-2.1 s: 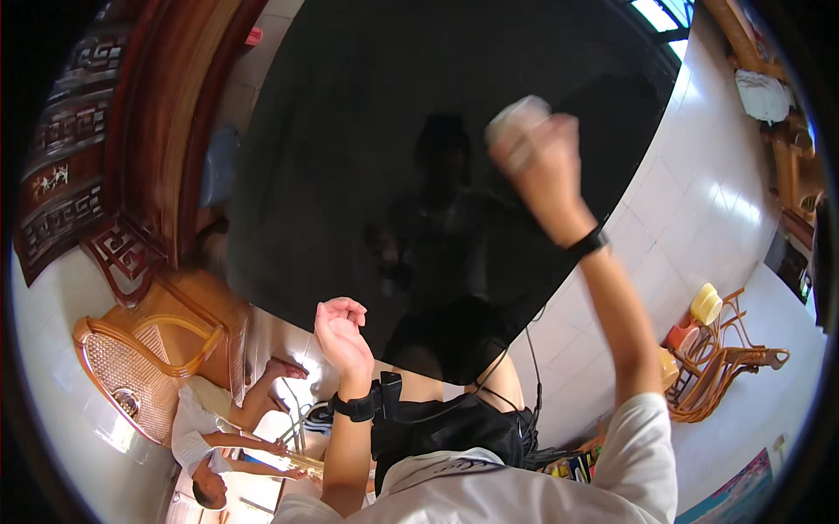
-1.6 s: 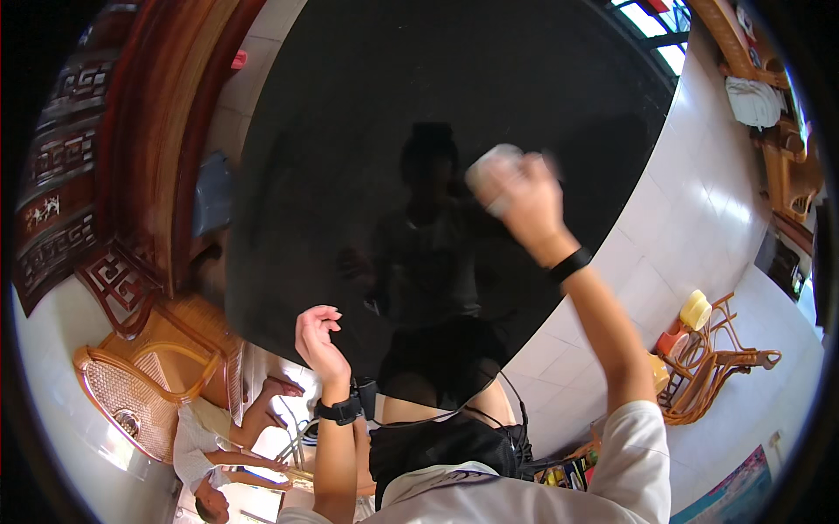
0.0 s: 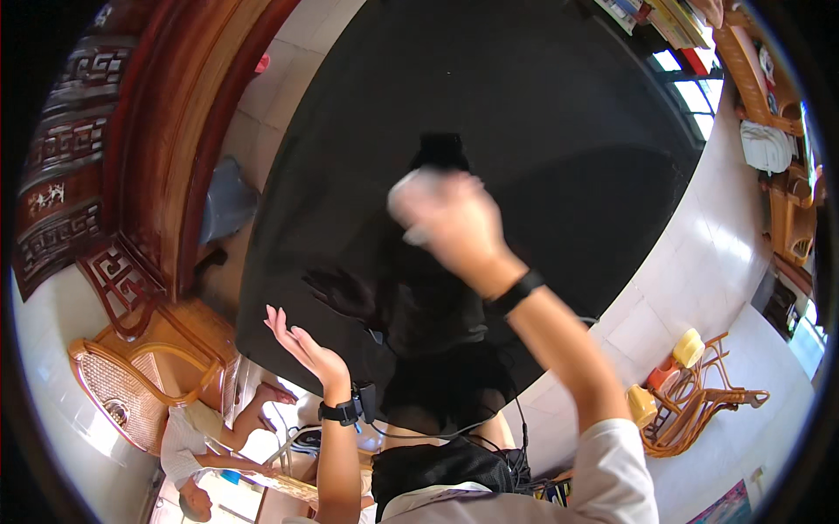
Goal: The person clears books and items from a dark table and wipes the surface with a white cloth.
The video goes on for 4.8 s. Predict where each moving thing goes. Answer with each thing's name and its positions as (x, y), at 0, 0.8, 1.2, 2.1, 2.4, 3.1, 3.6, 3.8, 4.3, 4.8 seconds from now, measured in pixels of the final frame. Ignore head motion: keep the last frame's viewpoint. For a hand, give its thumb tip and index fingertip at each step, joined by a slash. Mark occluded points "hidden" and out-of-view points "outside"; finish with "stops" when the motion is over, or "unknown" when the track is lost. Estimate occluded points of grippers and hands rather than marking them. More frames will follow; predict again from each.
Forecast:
white cloth: (416, 200) (412, 157) (661, 118) (686, 135) (316, 261) (709, 123) (687, 178) (644, 183) (479, 340) (427, 383)
left hand: (293, 326)/(281, 305) (306, 313)/(301, 290) (310, 304)/(307, 280) (287, 323)/(286, 300) (276, 341)/(271, 318) (285, 332)/(284, 310) (277, 357)/(275, 331) (286, 387)/(291, 365) (381, 377)/(392, 346) (407, 381)/(415, 357)
right hand: (429, 214)/(421, 197) (428, 172)/(417, 153) (648, 110)/(653, 104) (678, 126)/(679, 125) (323, 271)/(307, 255) (686, 111)/(694, 100) (691, 153)/(706, 155) (660, 158)/(662, 152) (509, 306)/(467, 304) (412, 397)/(428, 357)

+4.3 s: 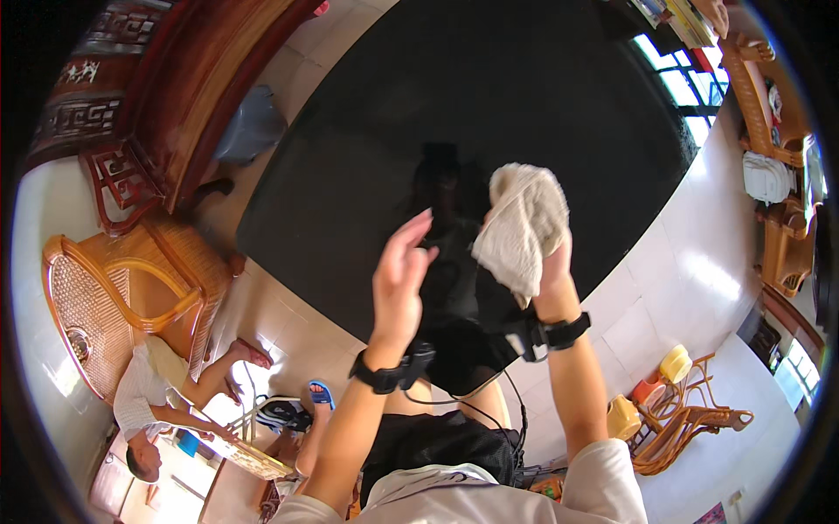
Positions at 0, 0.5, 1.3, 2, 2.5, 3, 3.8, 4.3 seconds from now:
white cloth: (522, 227) (449, 297) (558, 233) (542, 276) (541, 278) (538, 280) (438, 166) (232, 250)
left hand: (415, 250)/(427, 227) (427, 291)/(435, 272) (483, 261)/(498, 244) (285, 193)/(306, 178) (383, 330)/(388, 343) (320, 271)/(336, 272) (305, 291)/(328, 296) (272, 344)/(294, 361)
right hand: (552, 193)/(515, 181) (432, 308)/(454, 265) (572, 228)/(562, 208) (559, 272)/(554, 254) (552, 274)/(551, 255) (550, 278)/(544, 261) (437, 149)/(460, 134) (230, 247)/(243, 208)

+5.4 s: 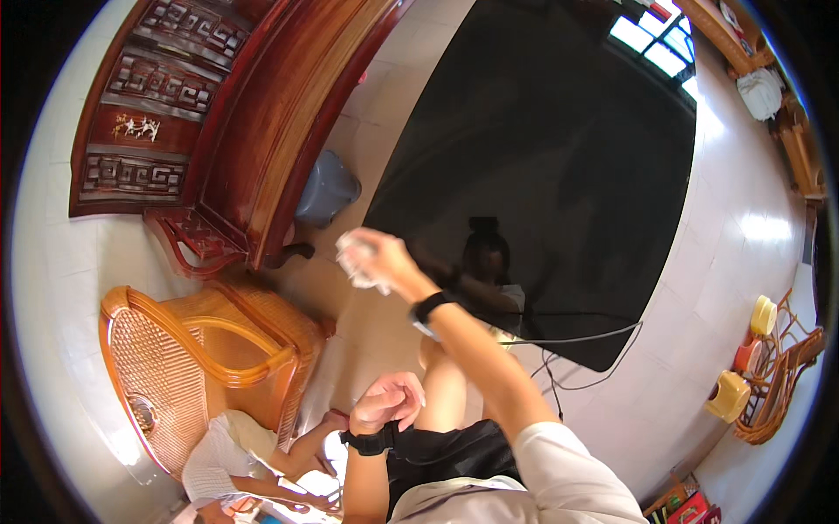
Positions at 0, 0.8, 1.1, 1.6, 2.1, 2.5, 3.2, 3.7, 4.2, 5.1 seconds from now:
white cloth: (359, 261) (347, 264) (528, 228) (331, 273) (604, 251) (346, 218) (363, 184) (621, 175) (431, 140) (396, 199)
left hand: (399, 391)/(423, 401) (329, 346)/(351, 365) (335, 340)/(355, 363) (326, 345)/(338, 369) (346, 356)/(357, 376) (345, 348)/(360, 370) (349, 310)/(368, 335) (350, 266)/(371, 299) (366, 268)/(388, 300) (369, 294)/(394, 321)
right hand: (361, 240)/(361, 228) (345, 259)/(349, 244) (531, 210)/(538, 200) (330, 267)/(335, 251) (617, 226)/(622, 225) (352, 203)/(358, 190) (365, 165)/(372, 155) (628, 153)/(628, 156) (436, 132)/(443, 123) (405, 171)/(395, 170)

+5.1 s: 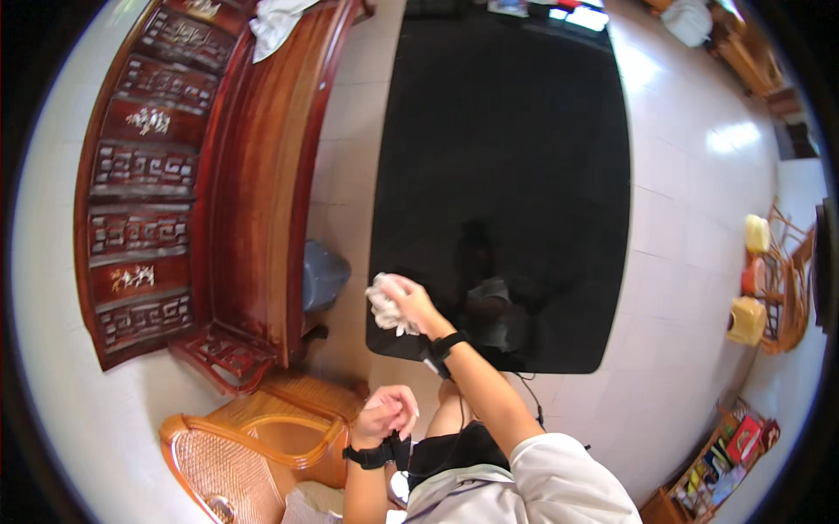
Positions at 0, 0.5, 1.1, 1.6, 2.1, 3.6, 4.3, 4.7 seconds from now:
white cloth: (389, 304) (651, 289) (726, 274) (681, 170) (572, 118) (593, 87) (594, 88) (646, 62)
left hand: (396, 401)/(417, 408) (630, 366)/(630, 363) (726, 276)/(717, 262) (681, 150)/(661, 142) (578, 117)/(566, 107) (590, 76)/(579, 77) (585, 78)/(572, 79) (648, 61)/(635, 54)
right hand: (389, 282)/(381, 280) (677, 273)/(657, 262) (742, 263)/(730, 248) (711, 171)/(694, 163) (693, 172)/(679, 174) (708, 136)/(698, 137) (698, 95)/(687, 97) (690, 70)/(679, 72)

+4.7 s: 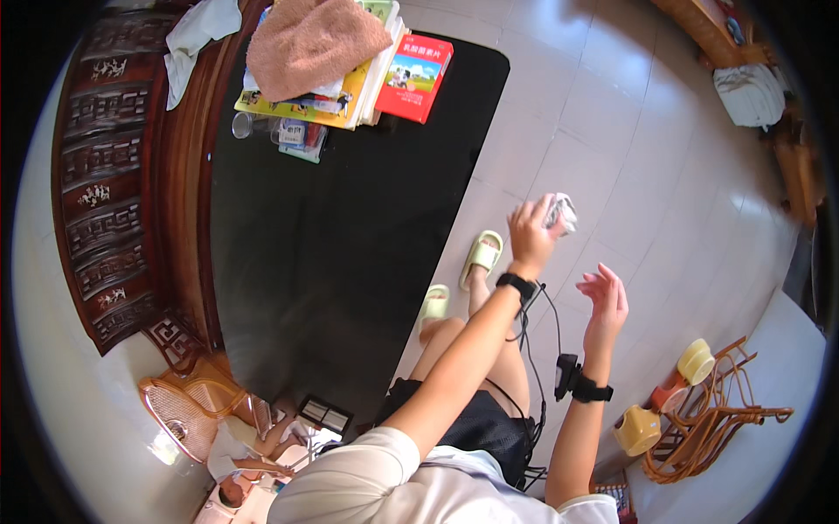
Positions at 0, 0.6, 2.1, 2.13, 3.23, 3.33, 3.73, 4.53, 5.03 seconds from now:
white cloth: (557, 215) (509, 194) (240, 181) (232, 199) (277, 182) (313, 176) (224, 198) (282, 201) (424, 171)
left hand: (562, 213)/(548, 191) (492, 191)/(491, 177) (223, 177)/(231, 171) (214, 197)/(222, 191) (274, 184)/(263, 184) (319, 177)/(303, 172) (219, 186)/(222, 187) (277, 194)/(267, 193) (413, 165)/(393, 158)
right hand: (615, 278)/(600, 263) (501, 203)/(517, 177) (527, 131)/(529, 119) (525, 131)/(526, 120) (537, 153)/(534, 144) (540, 154)/(536, 144) (544, 137)/(541, 129) (572, 145)/(563, 135) (625, 180)/(608, 163)

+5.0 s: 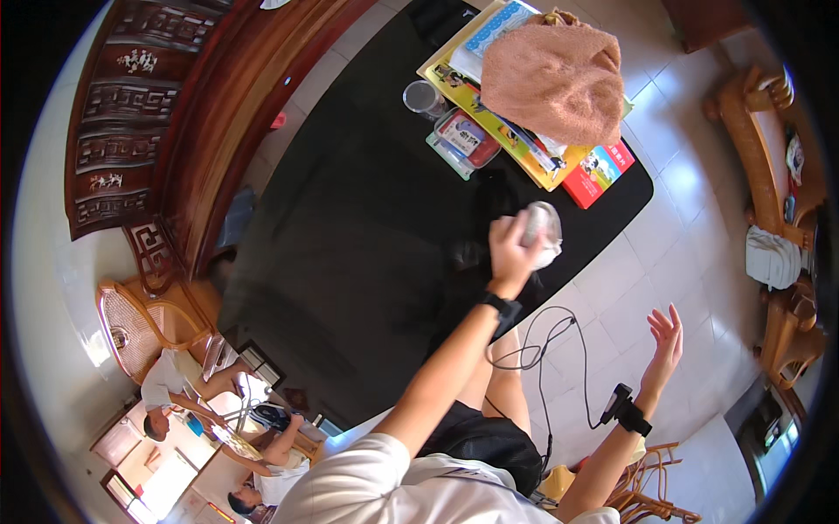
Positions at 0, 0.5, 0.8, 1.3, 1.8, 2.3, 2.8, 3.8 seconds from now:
white cloth: (540, 234) (481, 182) (507, 201) (497, 185) (505, 193) (581, 239) (596, 244) (402, 279)
left hand: (532, 224)/(516, 208) (495, 181)/(476, 175) (510, 189)/(494, 178) (493, 165)/(478, 163) (497, 173)/(483, 166) (580, 237)/(572, 218) (596, 246)/(588, 230) (361, 299)/(366, 286)
right hand: (679, 321)/(669, 299) (683, 341)/(675, 321) (679, 349)/(672, 331) (672, 351)/(665, 334) (667, 344)/(659, 328) (665, 341)/(657, 327) (642, 334)/(635, 321) (399, 293)/(394, 281)

